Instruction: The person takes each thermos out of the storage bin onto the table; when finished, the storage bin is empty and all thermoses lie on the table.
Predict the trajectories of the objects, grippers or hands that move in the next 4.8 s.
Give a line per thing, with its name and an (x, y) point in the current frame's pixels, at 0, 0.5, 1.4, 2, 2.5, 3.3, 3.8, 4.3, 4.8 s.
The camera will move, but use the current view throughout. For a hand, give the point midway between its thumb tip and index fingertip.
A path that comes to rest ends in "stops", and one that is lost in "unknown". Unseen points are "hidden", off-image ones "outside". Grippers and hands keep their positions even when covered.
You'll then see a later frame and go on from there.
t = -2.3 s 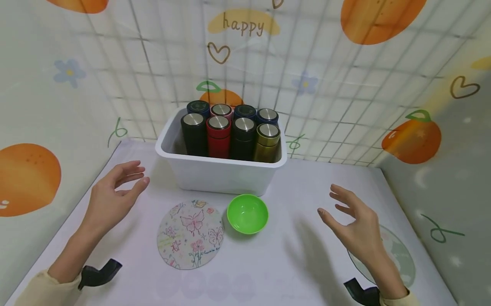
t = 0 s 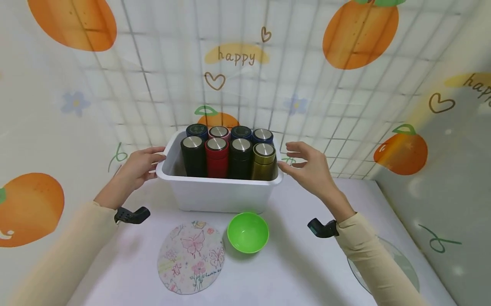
gold thermos: (263, 162) (263, 162) (263, 162) (263, 163) (265, 161) (265, 153) (270, 145) (280, 132) (300, 128)
right hand: (281, 154) (269, 153) (262, 150) (261, 154) (261, 152) (266, 137) (275, 123) (290, 107) (313, 100)

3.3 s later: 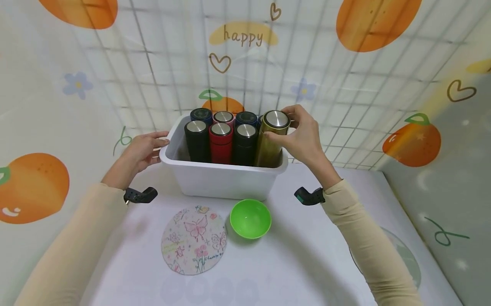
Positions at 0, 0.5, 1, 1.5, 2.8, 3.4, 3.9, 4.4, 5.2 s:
gold thermos: (271, 141) (276, 132) (288, 118) (310, 113) (352, 127) (361, 132) (371, 140) (378, 142) (389, 148)
right hand: (272, 125) (282, 110) (299, 92) (325, 85) (370, 101) (378, 108) (390, 116) (400, 117) (411, 123)

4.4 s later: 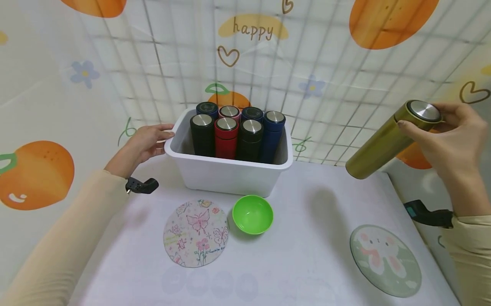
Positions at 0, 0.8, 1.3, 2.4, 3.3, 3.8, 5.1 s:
gold thermos: (388, 142) (398, 149) (401, 152) (397, 158) (391, 162) stops
right hand: (412, 118) (423, 124) (425, 129) (414, 134) (410, 140) (410, 139) (394, 109)

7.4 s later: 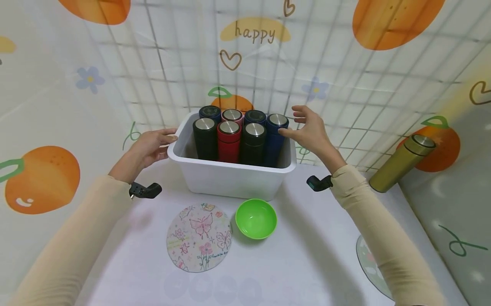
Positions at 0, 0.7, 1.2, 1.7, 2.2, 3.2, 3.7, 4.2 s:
blue thermos with silver lid: (275, 140) (275, 140) (274, 141) (277, 141) (280, 136) (292, 118) (300, 109) (316, 107)
right hand: (284, 119) (274, 121) (273, 122) (276, 122) (282, 113) (298, 89) (312, 78) (330, 72)

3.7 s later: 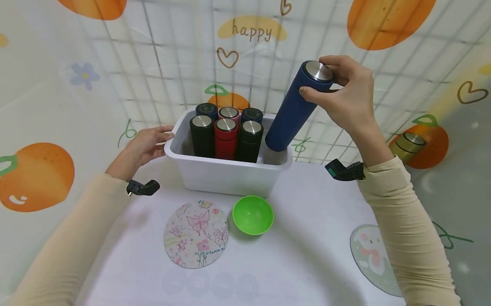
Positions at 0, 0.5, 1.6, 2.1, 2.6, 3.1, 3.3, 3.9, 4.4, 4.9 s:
blue thermos with silver lid: (297, 107) (312, 104) (348, 116) (362, 126) (372, 139) (381, 150) (384, 155) (394, 165) (400, 172) (406, 177)
right hand: (309, 76) (326, 71) (367, 84) (383, 96) (394, 108) (401, 122) (404, 127) (417, 137) (424, 146) (430, 152)

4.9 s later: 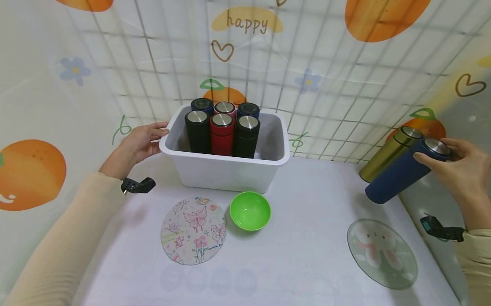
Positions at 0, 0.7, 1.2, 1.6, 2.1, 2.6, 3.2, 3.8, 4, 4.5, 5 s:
right hand: (428, 147) (427, 153) (422, 156) (422, 156) (424, 154) (432, 140) (401, 125) (360, 123) (348, 123) (326, 125) (304, 127)

